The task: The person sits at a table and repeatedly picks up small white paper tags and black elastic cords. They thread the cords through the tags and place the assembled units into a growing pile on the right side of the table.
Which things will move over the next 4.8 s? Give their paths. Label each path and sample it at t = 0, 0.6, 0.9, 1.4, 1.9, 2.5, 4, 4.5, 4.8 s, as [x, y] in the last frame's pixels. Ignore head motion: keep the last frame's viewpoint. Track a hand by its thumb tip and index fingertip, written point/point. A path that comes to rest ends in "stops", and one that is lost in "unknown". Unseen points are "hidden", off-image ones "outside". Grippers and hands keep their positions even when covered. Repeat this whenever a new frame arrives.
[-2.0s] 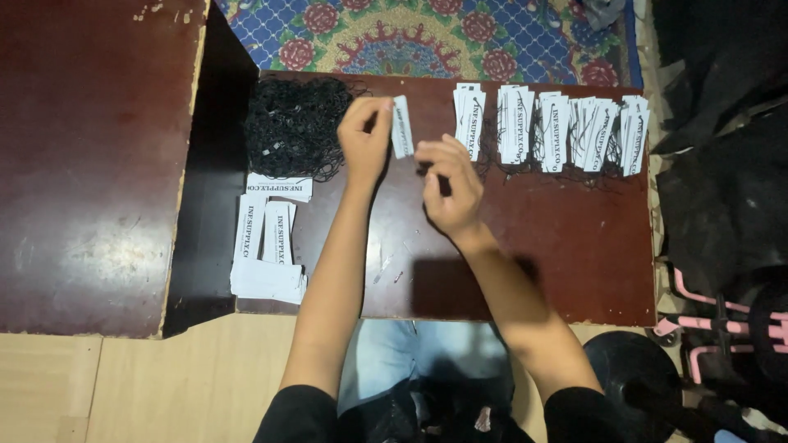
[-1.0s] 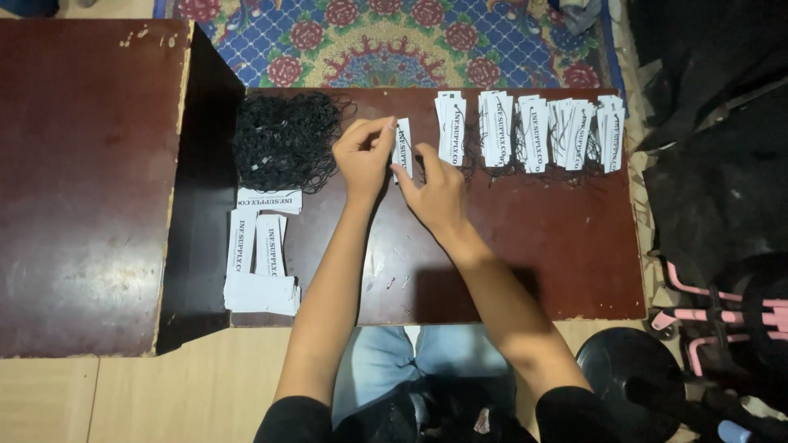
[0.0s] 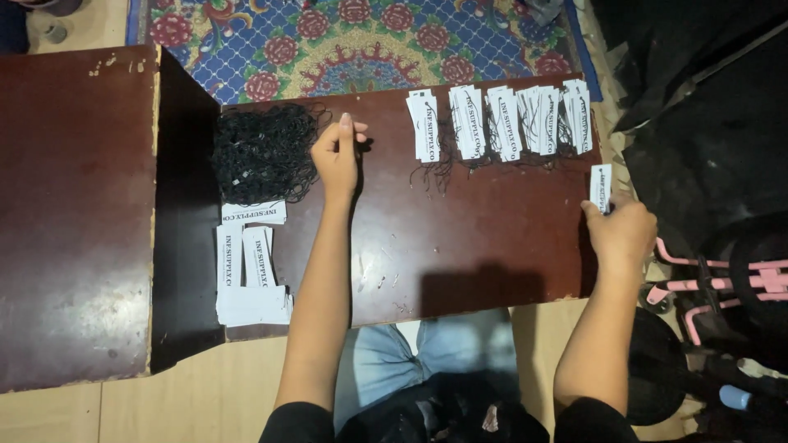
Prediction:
black elastic cord: hidden hidden hidden hidden hidden [329, 153] [353, 138] [360, 134] [347, 134]
left hand: [344, 118]/[366, 134] [336, 120]/[362, 130] [338, 119]/[363, 131] [337, 118]/[360, 129] [282, 122]/[287, 109] [284, 123]/[290, 114] [351, 121]/[365, 129] [351, 123]/[363, 124] [325, 118]/[337, 114]
right hand: [587, 203]/[603, 203] [594, 203]/[612, 194] [591, 189]/[601, 184] [597, 202]/[614, 194] [412, 216]/[407, 202] [341, 163]/[345, 166] [365, 144]/[361, 144] [354, 142]/[355, 131] [340, 152]/[340, 165]

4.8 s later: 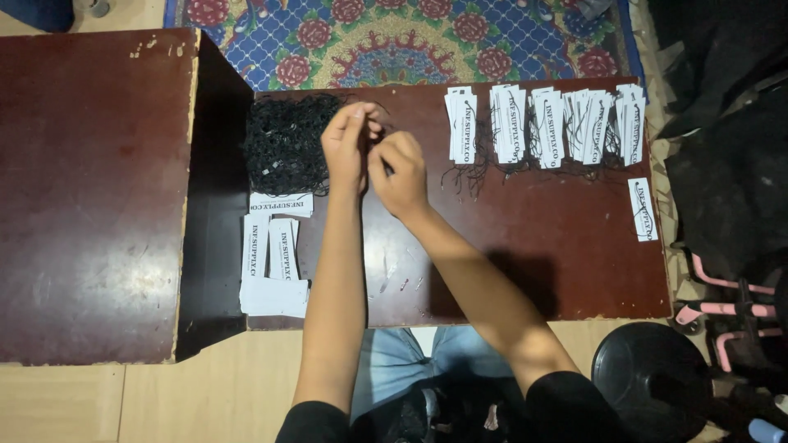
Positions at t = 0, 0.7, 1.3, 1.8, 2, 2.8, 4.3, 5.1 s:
white printed paper tag: [281, 204] [281, 204] [281, 204] [281, 204] [275, 204] [267, 208] [412, 142] [408, 136]
black elastic cord: [382, 128] [368, 150] [375, 139] [373, 151] [374, 148] [364, 149] [400, 128] [399, 129]
left hand: [361, 110]/[373, 107] [355, 109]/[363, 105] [370, 105]/[374, 102] [363, 104]/[370, 103] [366, 105]/[371, 103] [351, 103]/[359, 100] [404, 126]/[409, 119] [396, 123]/[400, 132]
right hand: [374, 147]/[373, 160] [373, 177]/[384, 190] [307, 194]/[314, 194] [312, 201]/[307, 207] [310, 206]/[305, 212] [291, 189]/[292, 203] [405, 122]/[407, 124] [407, 128]/[403, 115]

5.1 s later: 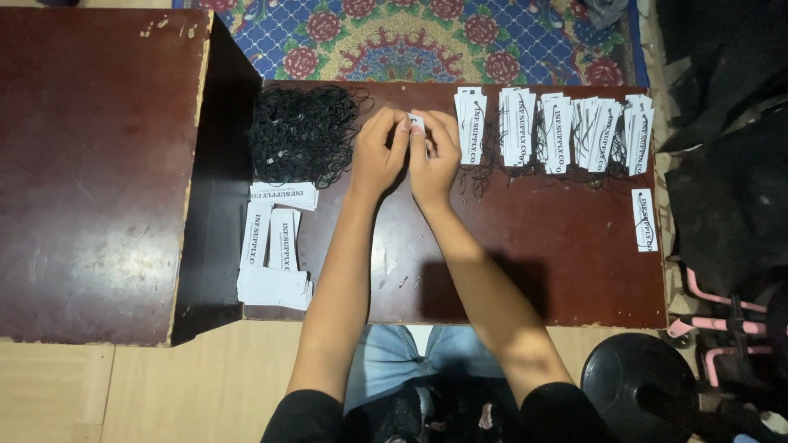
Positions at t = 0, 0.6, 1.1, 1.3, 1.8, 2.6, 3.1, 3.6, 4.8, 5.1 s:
white printed paper tag: [417, 133] [418, 138] [416, 149] [415, 151] [409, 152] [383, 132] [403, 131] [461, 138] [652, 215] [648, 215]
black elastic cord: [409, 126] [412, 121] [410, 128] [408, 129] [412, 127] [388, 133] [408, 139] [466, 142] [656, 210] [652, 211]
left hand: [406, 120]/[409, 129] [407, 119]/[410, 130] [404, 120]/[407, 132] [402, 121]/[405, 135] [406, 117]/[408, 131] [375, 103]/[373, 101] [392, 109]/[387, 105] [392, 103]/[399, 112] [397, 103]/[407, 117] [396, 102]/[406, 117]
right hand: [417, 125]/[414, 112] [431, 125]/[415, 111] [420, 122]/[415, 118] [421, 124]/[415, 119] [418, 126]/[417, 124] [400, 142]/[400, 143] [397, 137]/[407, 136] [453, 147]/[463, 140] [651, 226]/[657, 219] [641, 224]/[652, 217]

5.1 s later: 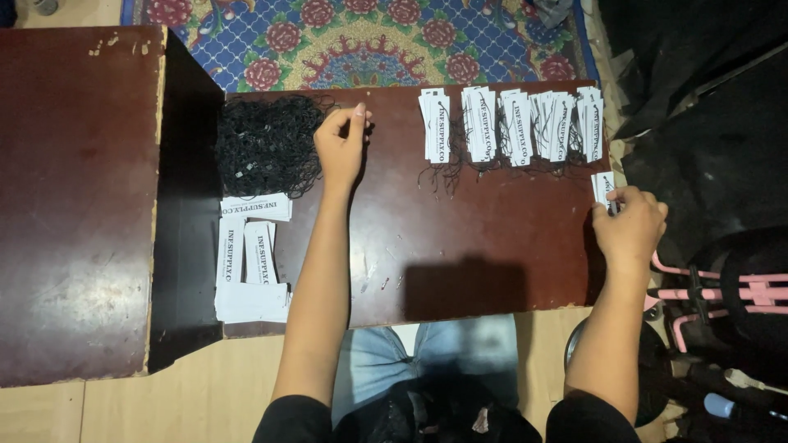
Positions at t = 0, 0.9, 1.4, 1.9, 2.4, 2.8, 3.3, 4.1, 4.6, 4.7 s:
black elastic cord: hidden hidden [329, 152] [355, 131] [360, 125] [361, 127] [363, 127] [331, 136] [373, 128] [374, 125]
left hand: [360, 107]/[372, 121] [258, 125]/[308, 127] [261, 121]/[312, 126] [341, 109]/[348, 123] [356, 115]/[357, 116] [357, 115]/[353, 121] [349, 114]/[358, 142] [312, 104]/[308, 90] [362, 127]/[368, 112] [370, 126]/[378, 114]
right hand: [601, 206]/[610, 199] [370, 190]/[368, 174] [333, 156]/[338, 156] [364, 125]/[358, 127] [370, 120]/[366, 122] [364, 127]/[361, 116] [368, 121]/[368, 116] [345, 148]/[338, 147] [305, 174]/[300, 183] [285, 200]/[280, 202]

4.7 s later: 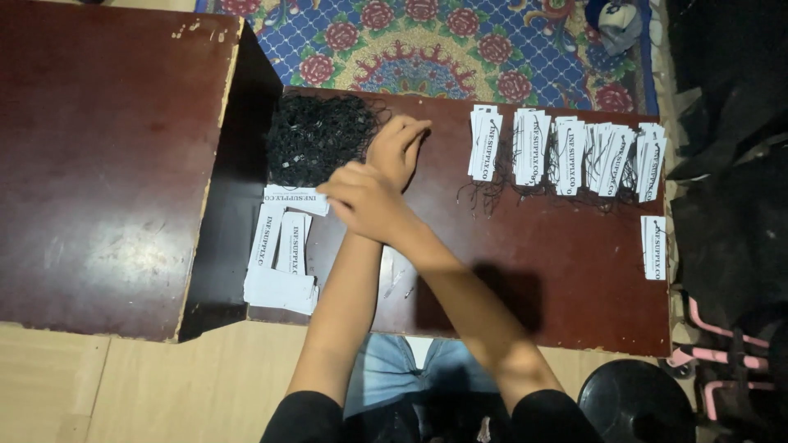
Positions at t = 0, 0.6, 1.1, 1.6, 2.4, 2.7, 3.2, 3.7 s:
white printed paper tag: [295, 199] [293, 196] [401, 168] [428, 170] [431, 161] [438, 157] [438, 162] [433, 163]
black elastic cord: [425, 133] [423, 134] [407, 136] [420, 139] [422, 132] [423, 129] [428, 144] [427, 146]
left hand: [421, 134]/[431, 123] [425, 130]/[432, 126] [421, 128]/[422, 132] [412, 127]/[416, 142] [422, 124]/[415, 116] [414, 121]/[416, 114] [413, 130]/[424, 144] [424, 142]/[421, 157]
right hand: [329, 195]/[324, 195] [325, 197]/[323, 207] [435, 136]/[410, 124] [432, 146]/[442, 141] [434, 145]/[444, 132] [443, 138]/[447, 137] [450, 138]/[455, 140] [444, 143]/[440, 140]

